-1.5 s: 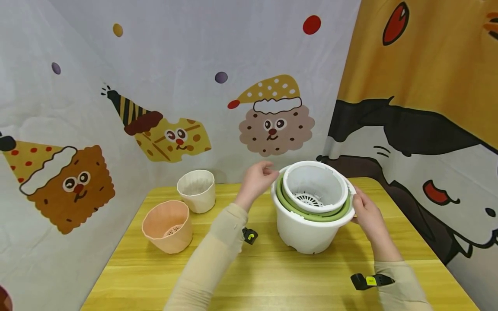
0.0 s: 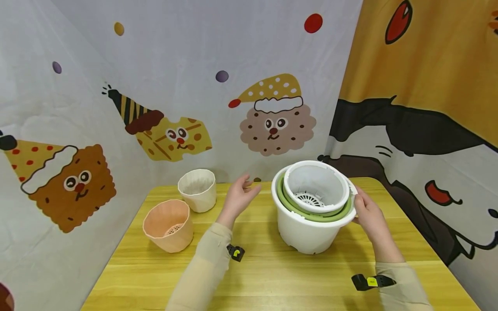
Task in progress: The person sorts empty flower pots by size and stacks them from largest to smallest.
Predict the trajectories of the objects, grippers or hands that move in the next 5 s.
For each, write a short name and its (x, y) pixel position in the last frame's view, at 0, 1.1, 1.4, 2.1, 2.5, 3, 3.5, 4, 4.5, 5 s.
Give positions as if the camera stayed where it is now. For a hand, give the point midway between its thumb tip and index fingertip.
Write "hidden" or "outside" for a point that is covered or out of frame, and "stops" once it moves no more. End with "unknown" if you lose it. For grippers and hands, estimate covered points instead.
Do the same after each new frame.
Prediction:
left hand: (256, 180) (241, 195) (234, 195) (210, 189) (192, 182) (175, 181) (156, 186) (143, 198) (142, 210) (146, 217)

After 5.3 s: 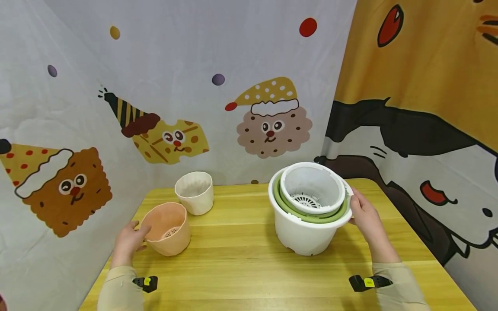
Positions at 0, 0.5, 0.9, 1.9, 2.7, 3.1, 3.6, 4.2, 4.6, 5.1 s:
peach plastic flower pot: (166, 229) (166, 229) (167, 229) (176, 223) (196, 212) (205, 203) (219, 189) (235, 174) (242, 166) (256, 160)
left hand: (142, 223) (144, 228) (143, 229) (151, 226) (173, 213) (182, 203) (196, 186) (211, 167) (217, 162) (231, 155)

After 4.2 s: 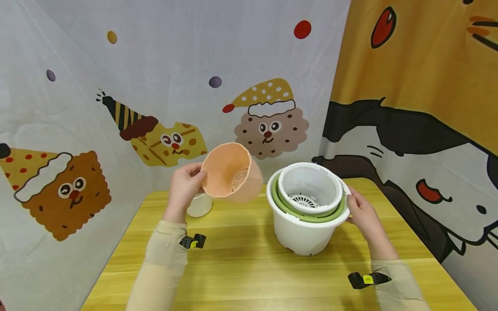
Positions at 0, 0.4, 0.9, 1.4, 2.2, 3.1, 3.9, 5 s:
peach plastic flower pot: (232, 173) (239, 165) (253, 158) (268, 151) (291, 155) (307, 172) (312, 177) (313, 182)
left hand: (208, 167) (215, 163) (229, 155) (243, 149) (267, 152) (284, 162) (290, 166) (291, 171)

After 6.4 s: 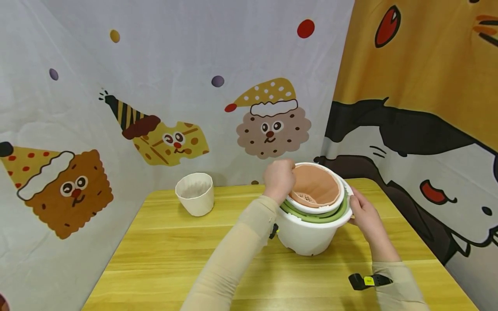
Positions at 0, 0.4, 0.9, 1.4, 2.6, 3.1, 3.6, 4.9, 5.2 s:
left hand: (294, 169) (294, 170) (294, 168) (296, 167) (283, 170) (268, 173) (250, 180) (216, 179) (214, 182)

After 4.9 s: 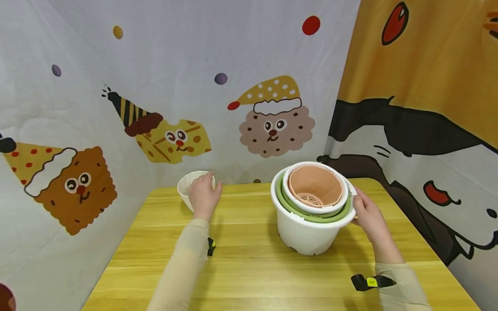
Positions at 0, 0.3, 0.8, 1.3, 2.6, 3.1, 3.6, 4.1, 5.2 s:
small cream flower pot: (196, 191) (196, 191) (196, 191) (197, 191) (197, 192) (202, 195) (209, 191) (218, 181) (240, 164)
left hand: (218, 178) (216, 181) (214, 186) (210, 190) (208, 197) (212, 198) (218, 196) (226, 189) (245, 176)

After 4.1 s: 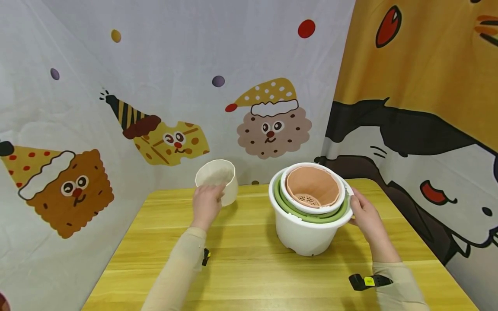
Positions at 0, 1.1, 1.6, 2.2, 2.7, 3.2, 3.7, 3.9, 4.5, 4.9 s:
small cream flower pot: (216, 182) (237, 165) (248, 154) (262, 147) (277, 149) (301, 152) (312, 161) (315, 166) (319, 174) (318, 176)
left hand: (224, 190) (243, 177) (253, 170) (265, 166) (281, 170) (303, 174) (314, 183) (314, 186) (318, 191) (318, 192)

